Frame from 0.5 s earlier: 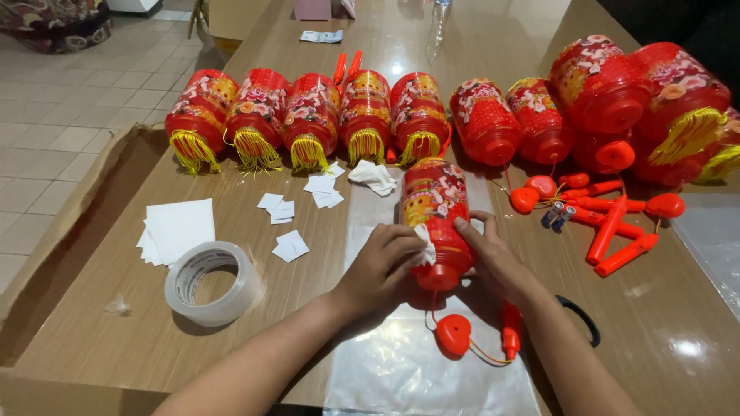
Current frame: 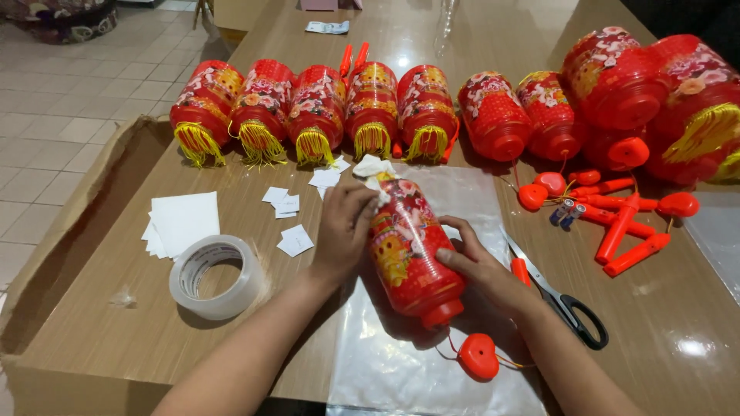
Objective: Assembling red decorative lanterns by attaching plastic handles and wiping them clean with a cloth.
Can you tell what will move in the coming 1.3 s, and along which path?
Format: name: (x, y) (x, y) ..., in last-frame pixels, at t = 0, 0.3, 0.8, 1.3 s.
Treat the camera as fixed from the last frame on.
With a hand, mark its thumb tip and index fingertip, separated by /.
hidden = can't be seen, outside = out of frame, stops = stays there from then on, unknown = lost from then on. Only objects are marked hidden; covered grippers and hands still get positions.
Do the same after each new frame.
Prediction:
red floral lantern with attached handle: (410, 251) (420, 232) (421, 236) (417, 248)
small white wiping cloth: (377, 191) (428, 239) (441, 250) (440, 253)
left hand: (377, 206)/(382, 199) (419, 249)/(424, 240) (434, 262)/(438, 253) (437, 266)/(438, 257)
right hand: (436, 251)/(436, 216) (444, 237)/(445, 203) (436, 240)/(439, 202) (442, 233)/(428, 212)

